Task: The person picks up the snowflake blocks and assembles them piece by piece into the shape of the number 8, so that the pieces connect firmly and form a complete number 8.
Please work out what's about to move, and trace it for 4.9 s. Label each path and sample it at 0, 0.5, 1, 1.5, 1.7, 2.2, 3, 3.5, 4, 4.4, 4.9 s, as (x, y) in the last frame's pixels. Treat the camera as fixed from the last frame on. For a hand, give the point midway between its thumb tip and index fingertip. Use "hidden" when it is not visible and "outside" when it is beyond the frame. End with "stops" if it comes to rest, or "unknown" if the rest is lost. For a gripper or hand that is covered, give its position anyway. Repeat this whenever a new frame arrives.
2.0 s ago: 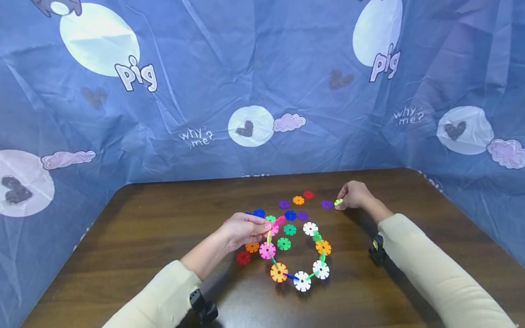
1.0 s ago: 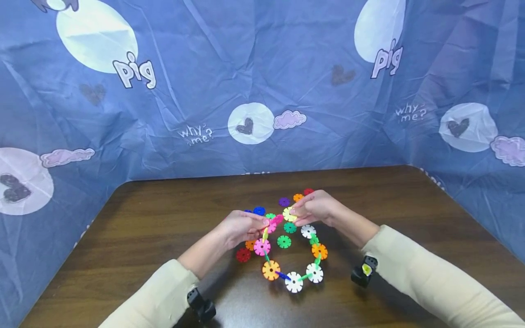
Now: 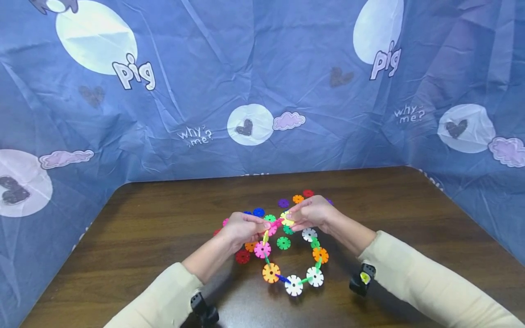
multicolored snowflake block assembly: (291, 256) (299, 252) (299, 261) (298, 264) (298, 264) (300, 263) (296, 261) (294, 261) (294, 264) stops
yellow snowflake block: (287, 219) (285, 216) (284, 225) (284, 228) (282, 230) (284, 229) (279, 229) stops
purple snowflake block: (330, 202) (330, 202) (330, 202) (330, 202) (330, 202) (325, 202) (301, 211) (289, 222) (287, 225) (289, 227) (289, 229)
left hand: (267, 223) (268, 227) (270, 224) (279, 223) (277, 225) (280, 224) (275, 224) (273, 223) (275, 225) stops
right hand: (284, 214) (284, 211) (283, 219) (281, 223) (286, 216) (318, 198) (297, 206) (289, 220) (286, 225) (287, 226) (294, 232)

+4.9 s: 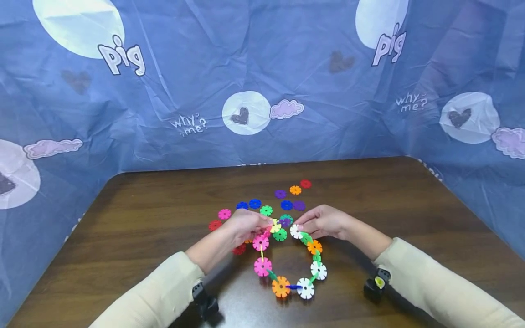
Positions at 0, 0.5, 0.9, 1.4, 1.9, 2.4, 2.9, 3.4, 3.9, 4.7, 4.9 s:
multicolored snowflake block assembly: (290, 259) (287, 254) (286, 256) (295, 253) (304, 218) (308, 217) (324, 218) (329, 228) (326, 230) (320, 233) (318, 234)
yellow snowflake block: (274, 225) (272, 225) (273, 227) (277, 227) (276, 212) (280, 216) (297, 215) (304, 226) (301, 230) (294, 234) (294, 237)
purple snowflake block: (285, 222) (282, 221) (283, 224) (286, 222) (280, 202) (283, 205) (300, 206) (306, 217) (302, 221) (294, 224) (293, 226)
green snowflake block: (280, 234) (280, 234) (280, 234) (280, 234) (280, 234) (280, 234) (280, 234) (279, 234) (280, 225) (285, 225) (286, 228)
left hand: (270, 220) (268, 219) (270, 222) (271, 222) (270, 209) (274, 213) (279, 221) (277, 230) (276, 223) (282, 220) (282, 223)
right hand: (291, 224) (290, 216) (288, 219) (290, 210) (296, 189) (281, 210) (296, 211) (302, 221) (298, 225) (292, 228) (291, 231)

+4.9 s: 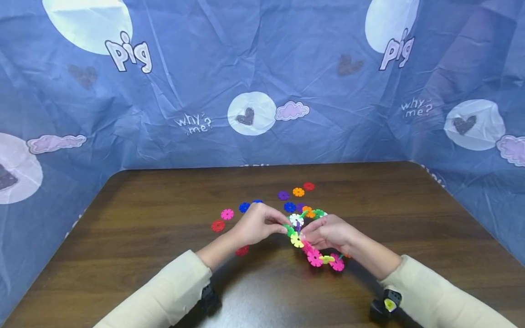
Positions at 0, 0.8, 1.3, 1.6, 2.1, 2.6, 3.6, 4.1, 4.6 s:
multicolored snowflake block assembly: (322, 237) (320, 237) (315, 236) (326, 227) (340, 230) (337, 230) (325, 230) (325, 234) (320, 237)
yellow snowflake block: (298, 240) (295, 243) (291, 239) (304, 228) (317, 229) (315, 229) (301, 233) (301, 237) (296, 232)
purple snowflake block: (298, 229) (295, 230) (292, 226) (306, 216) (320, 218) (317, 219) (304, 221) (301, 226) (300, 222)
green snowflake block: (290, 231) (289, 235) (287, 231) (297, 218) (311, 219) (309, 219) (295, 223) (294, 228) (290, 222)
left hand: (286, 225) (286, 229) (285, 225) (290, 212) (289, 220) (288, 221) (282, 207) (283, 215) (283, 209)
right hand: (295, 233) (292, 236) (290, 231) (302, 222) (314, 224) (312, 224) (300, 227) (298, 232) (294, 227)

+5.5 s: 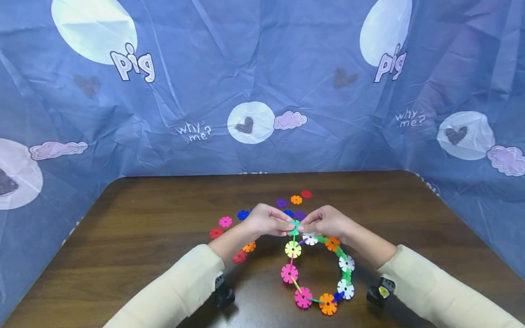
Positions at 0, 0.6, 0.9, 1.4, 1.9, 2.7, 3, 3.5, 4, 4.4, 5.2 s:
multicolored snowflake block assembly: (318, 272) (327, 271) (328, 269) (328, 269) (323, 268) (317, 266) (319, 267) (324, 265) (325, 265) (322, 267) (329, 264)
yellow snowflake block: (293, 249) (304, 246) (306, 245) (305, 244) (300, 244) (293, 243) (294, 245) (298, 246) (299, 247) (297, 246) (308, 242)
purple snowflake block: (301, 242) (313, 241) (314, 240) (315, 240) (309, 239) (302, 238) (303, 239) (306, 238) (307, 239) (305, 239) (316, 236)
green snowflake block: (294, 238) (306, 236) (307, 236) (307, 235) (302, 235) (295, 234) (295, 235) (298, 236) (299, 236) (297, 236) (309, 232)
teal snowflake block: (294, 228) (308, 227) (309, 227) (309, 226) (303, 226) (296, 224) (297, 225) (297, 226) (298, 226) (297, 227) (310, 223)
purple snowflake block: (299, 216) (299, 216) (301, 216) (300, 216) (291, 218) (288, 216) (290, 217) (290, 217) (291, 219) (291, 220) (304, 213)
left hand: (290, 222) (296, 210) (295, 215) (295, 214) (286, 214) (283, 212) (286, 212) (287, 213) (288, 214) (287, 215) (291, 196)
right hand: (294, 226) (307, 227) (308, 226) (308, 225) (301, 224) (295, 221) (295, 222) (294, 221) (296, 222) (295, 222) (305, 216)

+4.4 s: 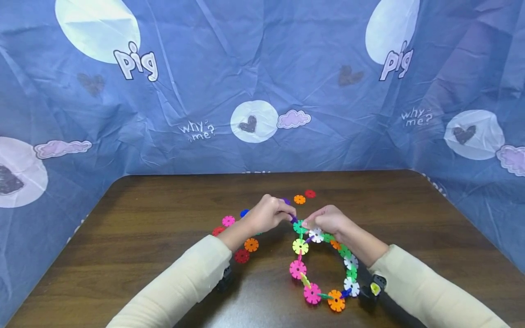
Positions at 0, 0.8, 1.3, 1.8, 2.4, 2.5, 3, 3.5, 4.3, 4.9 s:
multicolored snowflake block assembly: (325, 268) (333, 265) (338, 265) (338, 265) (336, 264) (334, 264) (331, 266) (327, 267) (318, 265) (301, 284)
yellow snowflake block: (300, 246) (311, 242) (316, 242) (315, 241) (312, 241) (311, 241) (306, 244) (303, 245) (297, 240) (287, 251)
purple snowflake block: (308, 240) (319, 236) (325, 237) (324, 237) (321, 237) (320, 236) (314, 238) (311, 239) (306, 236) (298, 251)
green snowflake block: (300, 236) (312, 232) (318, 232) (318, 232) (314, 232) (312, 232) (307, 234) (303, 235) (299, 231) (294, 244)
teal snowflake block: (300, 227) (313, 223) (320, 223) (319, 223) (316, 223) (314, 223) (308, 225) (304, 225) (301, 223) (302, 236)
purple snowflake block: (294, 220) (308, 214) (313, 214) (313, 214) (310, 214) (309, 214) (301, 216) (298, 217) (296, 213) (300, 227)
red snowflake block: (310, 194) (310, 194) (312, 195) (310, 197) (299, 208) (295, 207) (292, 209) (289, 210) (289, 207) (298, 218)
left hand: (290, 215) (294, 195) (308, 196) (303, 197) (295, 202) (291, 202) (287, 203) (286, 205) (286, 202) (293, 211)
right hand: (298, 222) (309, 216) (315, 216) (314, 217) (310, 216) (308, 216) (302, 218) (298, 218) (297, 216) (301, 221)

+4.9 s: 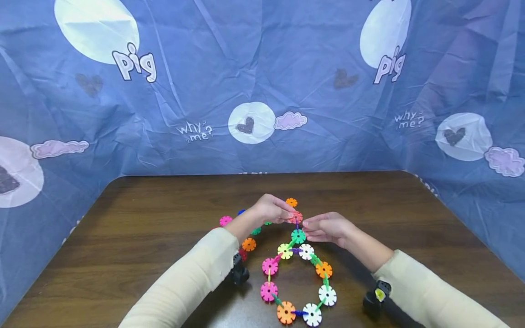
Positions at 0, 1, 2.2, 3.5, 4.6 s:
multicolored snowflake block assembly: (298, 283) (299, 285) (303, 279) (310, 285) hidden
left hand: (290, 211) (294, 213) (284, 213) (289, 210) (288, 200)

